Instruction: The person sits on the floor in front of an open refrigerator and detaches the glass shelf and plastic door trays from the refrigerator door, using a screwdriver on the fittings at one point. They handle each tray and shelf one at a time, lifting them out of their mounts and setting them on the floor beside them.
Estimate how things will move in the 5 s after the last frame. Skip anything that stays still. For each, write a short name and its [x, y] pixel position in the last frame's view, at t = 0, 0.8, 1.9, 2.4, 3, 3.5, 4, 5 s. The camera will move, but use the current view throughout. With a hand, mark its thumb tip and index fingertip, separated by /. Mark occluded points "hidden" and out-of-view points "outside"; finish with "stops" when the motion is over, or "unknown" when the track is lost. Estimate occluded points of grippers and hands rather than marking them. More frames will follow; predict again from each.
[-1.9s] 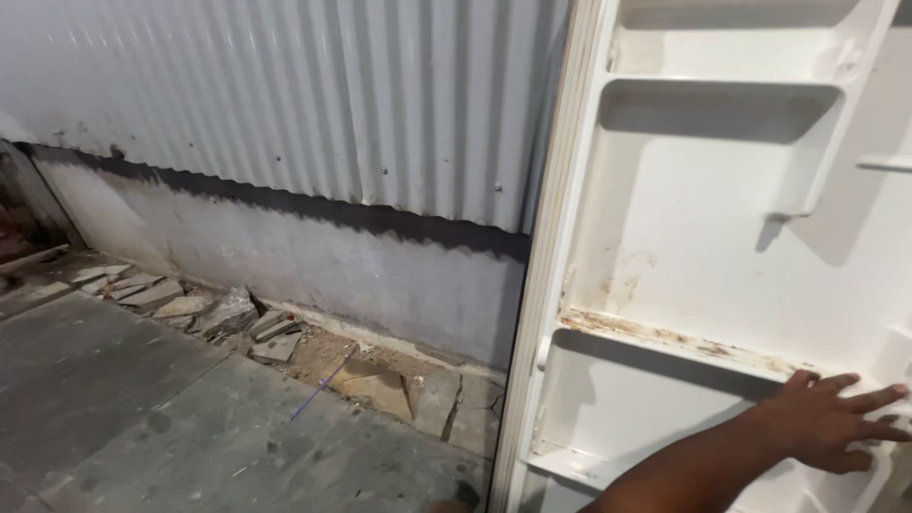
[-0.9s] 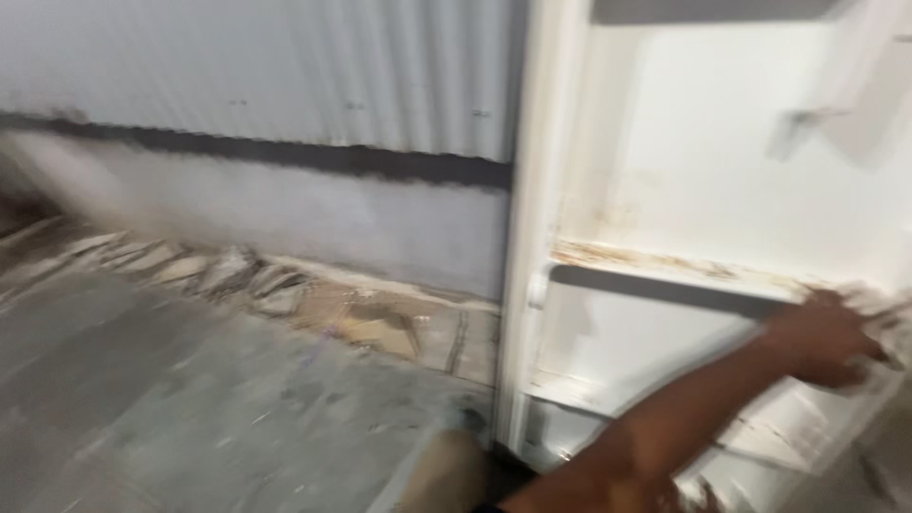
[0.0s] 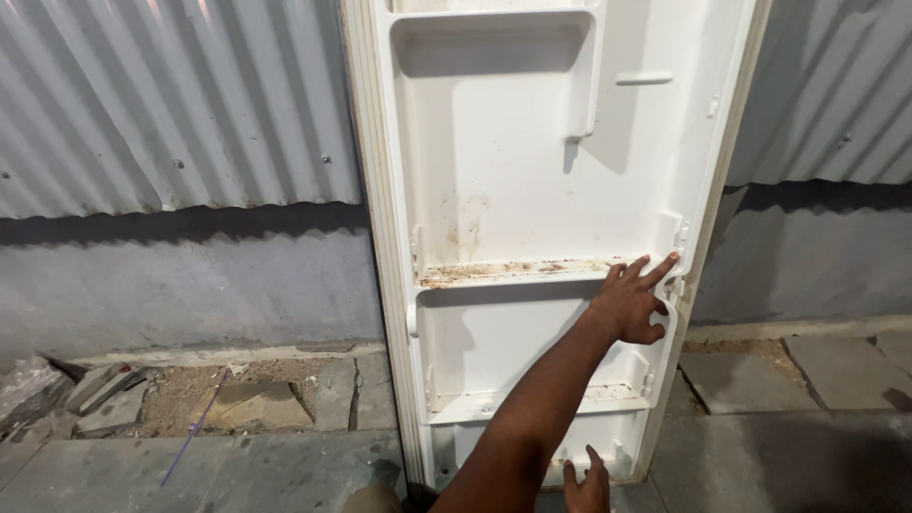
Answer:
narrow clear plastic door tray: [549, 473] [537, 474] [538, 487] [533, 487] [532, 483] [535, 486] stops
left hand: [659, 334]/[665, 317] outside/[524, 461] [453, 474]/[447, 493] [425, 443]/[435, 452] [410, 439]/[437, 454] [415, 440]/[426, 459] [416, 442]/[427, 469] [432, 450]/[440, 476]
right hand: [562, 448]/[592, 429] [563, 468]/[587, 448] [488, 503]/[496, 476] [487, 502]/[494, 475] [484, 502]/[491, 478] [482, 506]/[488, 482] [484, 511]/[489, 486] [486, 512]/[491, 488]

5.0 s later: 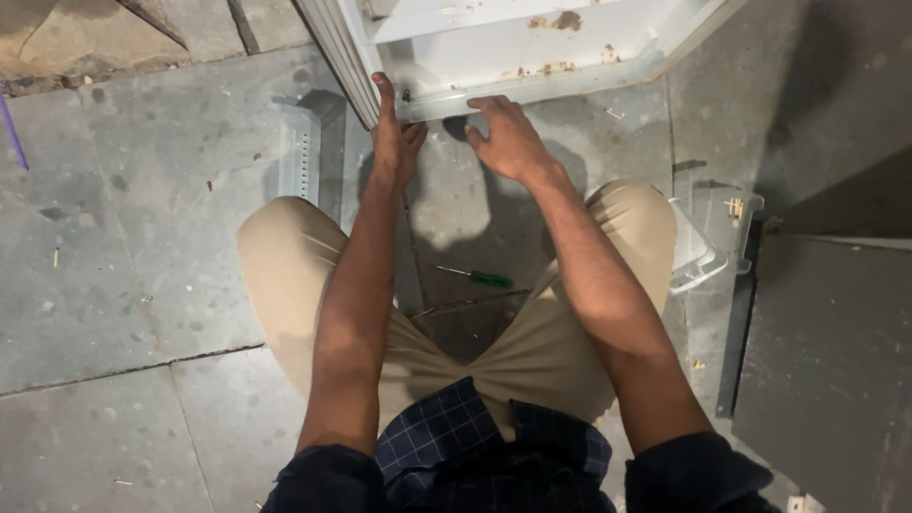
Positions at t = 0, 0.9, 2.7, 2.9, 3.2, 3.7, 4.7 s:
narrow clear plastic door tray: [527, 88] [527, 91] [567, 53] [583, 55] [583, 63] [528, 80] [496, 154]
left hand: [372, 55]/[390, 83] [370, 48]/[390, 79] [593, 8]/outside [602, 1]/outside [590, 12]/outside [546, 152]/[571, 108] [468, 167]/[442, 98]
right hand: [462, 127]/[465, 94] [540, 51]/[543, 57] outside/[667, 11] outside/[681, 6] [681, 4]/[679, 34] [557, 45]/[542, 55] [539, 138]/[518, 129]

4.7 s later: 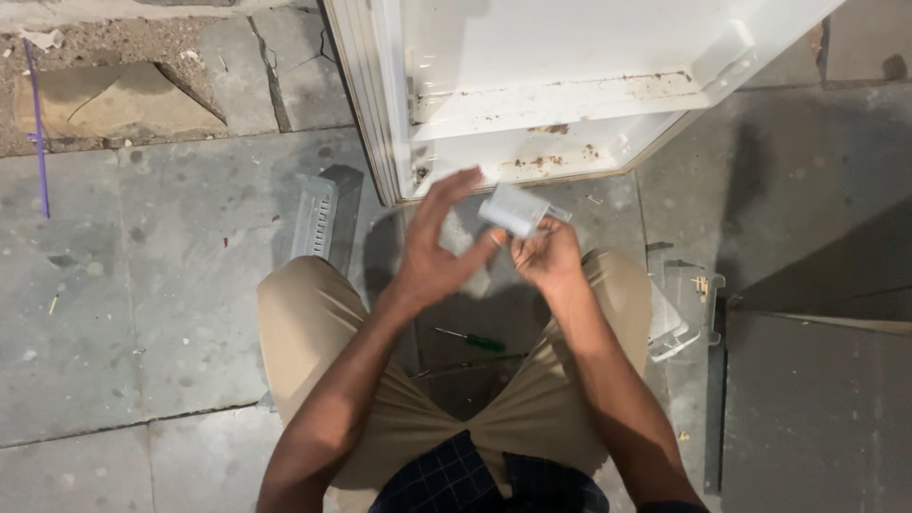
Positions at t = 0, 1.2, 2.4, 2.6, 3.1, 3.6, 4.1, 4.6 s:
narrow clear plastic door tray: [502, 228] [525, 251] [532, 249] [531, 249] [593, 200] [532, 252] [531, 250] [523, 235]
left hand: [494, 237]/[477, 181] [539, 291]/[516, 254] [548, 291]/[525, 255] [549, 289]/[526, 254] [474, 217]/[461, 227] [541, 300]/[527, 229] [544, 297]/[529, 267] [539, 277]/[530, 246]
right hand: [540, 217]/[522, 208] [521, 227]/[511, 234] [520, 232]/[512, 235] [525, 223]/[514, 233] [546, 215]/[541, 207] [493, 231]/[506, 211] [495, 229]/[501, 209] [472, 263]/[472, 250]

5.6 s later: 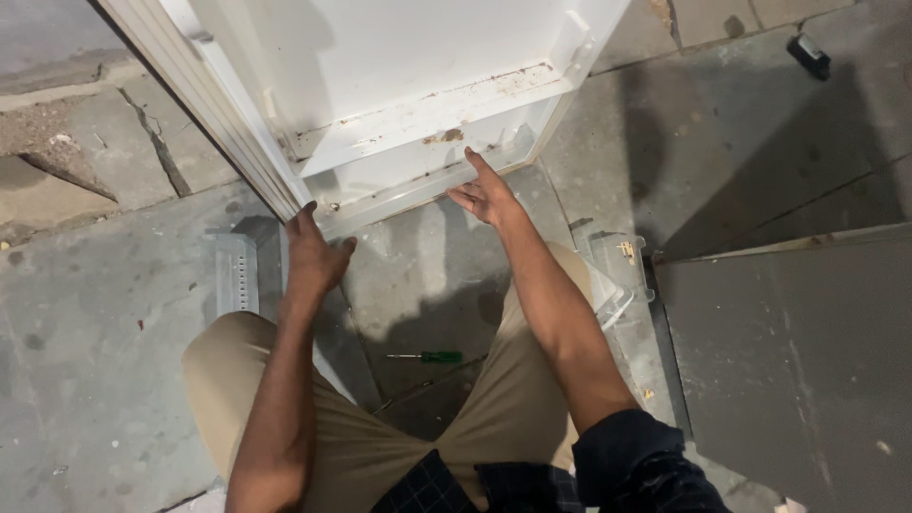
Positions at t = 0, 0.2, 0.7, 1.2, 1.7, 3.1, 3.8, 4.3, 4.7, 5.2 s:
narrow clear plastic door tray: [428, 185] [427, 185] [432, 187] [432, 188] [436, 184] [432, 188] [434, 175] [432, 178] [454, 181] [458, 248]
left hand: [351, 240]/[308, 199] [358, 243]/[302, 209] [352, 240]/[316, 220] [337, 231]/[319, 222] [339, 228]/[320, 217] [341, 222]/[321, 217] [332, 209]/[312, 201] [327, 195]/[313, 200] [323, 222]/[322, 236] [298, 302]/[305, 295]
right hand: [465, 142]/[463, 164] [471, 141]/[463, 156] [488, 138]/[475, 155] [525, 128]/[530, 132] [526, 129]/[531, 136] [507, 132]/[516, 140] [532, 111]/[529, 125] [530, 112]/[516, 131] [580, 144]/[572, 140] [615, 209]/[598, 179]

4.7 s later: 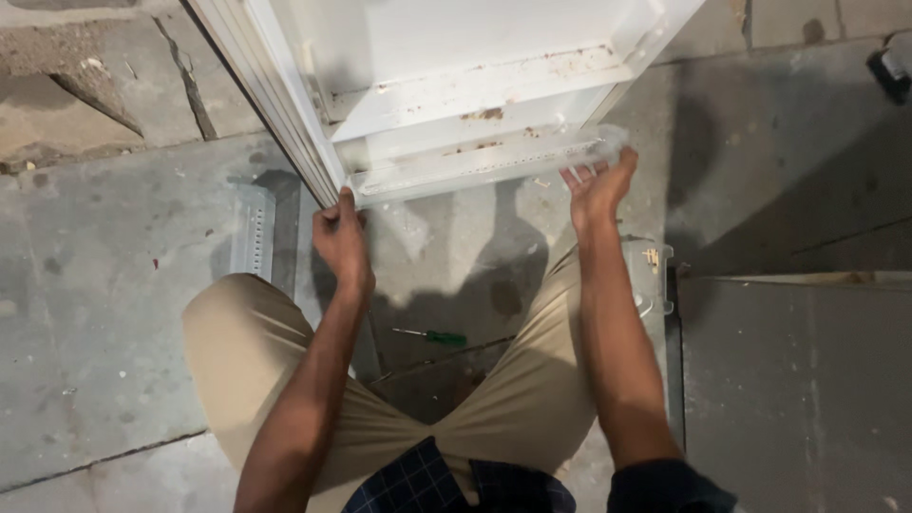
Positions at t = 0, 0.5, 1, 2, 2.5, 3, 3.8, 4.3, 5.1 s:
narrow clear plastic door tray: [487, 164] [498, 242] [495, 232] [511, 184] [526, 171] [522, 171] [503, 154] [491, 167] [482, 164]
left hand: [347, 188]/[343, 203] [311, 267]/[319, 261] [312, 257]/[309, 250] [367, 170]/[345, 164] [360, 148]/[338, 140] [350, 151]/[333, 140] [336, 137]/[347, 162] [345, 146]/[348, 170] [349, 142]/[332, 166]
right hand: [628, 141]/[619, 136] [653, 217]/[642, 183] [634, 204]/[618, 179] [623, 120]/[599, 127] [613, 90]/[607, 99] [605, 89]/[611, 86] [601, 76]/[596, 92] [587, 86]/[586, 109] [579, 95]/[568, 120]

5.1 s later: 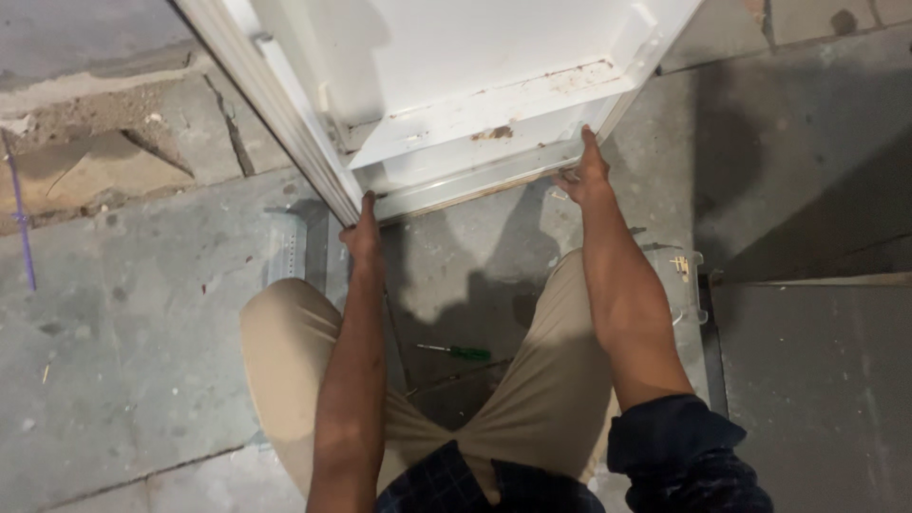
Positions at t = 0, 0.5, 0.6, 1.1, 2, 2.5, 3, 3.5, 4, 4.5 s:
narrow clear plastic door tray: [480, 180] [480, 172] [482, 168] [483, 159] [460, 198] [460, 198] [460, 198] [460, 198] hidden hidden
wide clear slotted door tray: [286, 252] [286, 252] [286, 252] [286, 252] [286, 252] [292, 288] [281, 287] [422, 223] [491, 176] [496, 165]
left hand: [368, 170]/[355, 193] [372, 178]/[369, 189] [372, 179]/[366, 186] [376, 185]/[371, 183] [361, 232]/[349, 229] [311, 266]/[302, 265] [280, 221]/[268, 217] [448, 285]/[446, 259] [369, 214]/[323, 189] [357, 222]/[352, 203]
right hand: [585, 110]/[579, 135] [578, 117]/[569, 145] [575, 122]/[572, 146] [572, 123]/[568, 139] [504, 139]/[531, 130] [492, 169]/[506, 153] [465, 184]/[474, 165] [420, 283]/[424, 261] [499, 186]/[496, 172] [549, 147]/[505, 145]

